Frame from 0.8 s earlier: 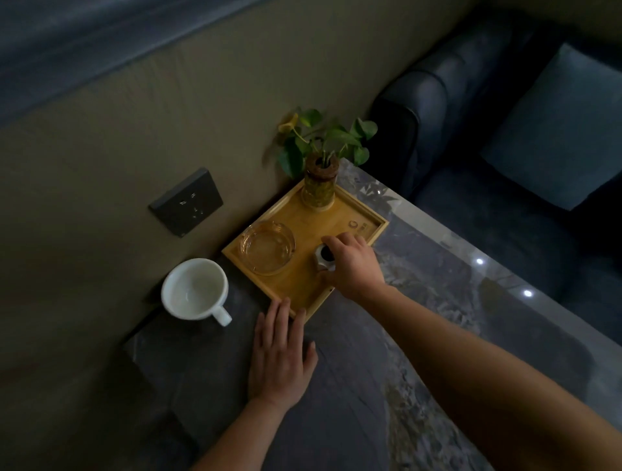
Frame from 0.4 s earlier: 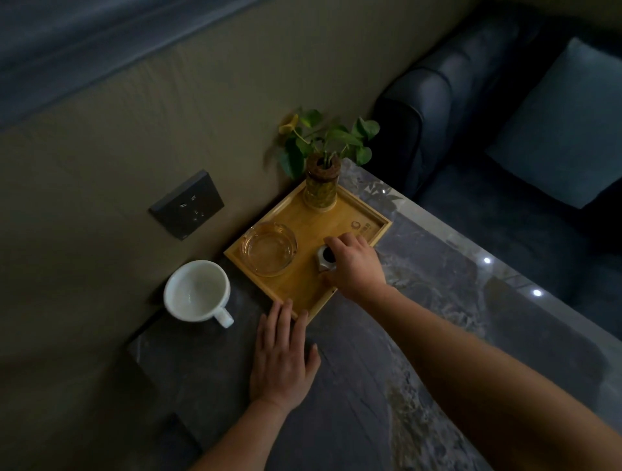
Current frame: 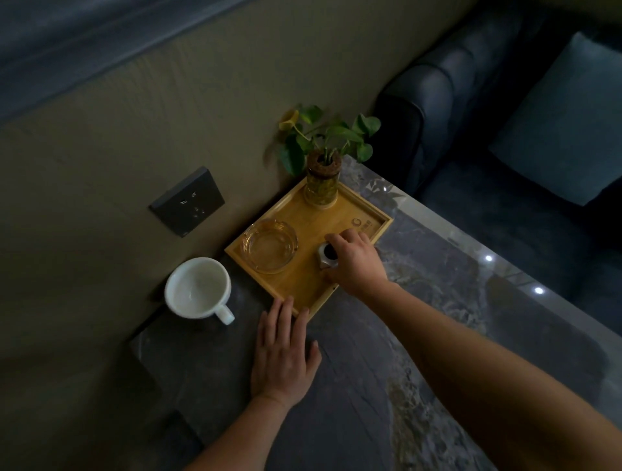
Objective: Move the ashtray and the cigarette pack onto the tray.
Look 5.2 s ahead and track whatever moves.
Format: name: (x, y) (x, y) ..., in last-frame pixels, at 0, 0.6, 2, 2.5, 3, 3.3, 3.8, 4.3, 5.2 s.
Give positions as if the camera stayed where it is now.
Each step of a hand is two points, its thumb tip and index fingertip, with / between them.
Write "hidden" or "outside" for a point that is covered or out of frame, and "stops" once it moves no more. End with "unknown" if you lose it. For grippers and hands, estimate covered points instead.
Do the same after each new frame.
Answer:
small clear plastic box: hidden hidden (620, 456) (609, 458) (520, 378) (453, 302) (375, 212) (366, 213) (371, 214)
right hand: (324, 270)/(327, 234) (328, 265)/(339, 230) (580, 448)/(621, 458) (579, 449)/(611, 464) (497, 379)/(521, 379) (434, 307)/(455, 304) (360, 223)/(377, 214) (356, 220)/(374, 218) (363, 228)/(381, 215)

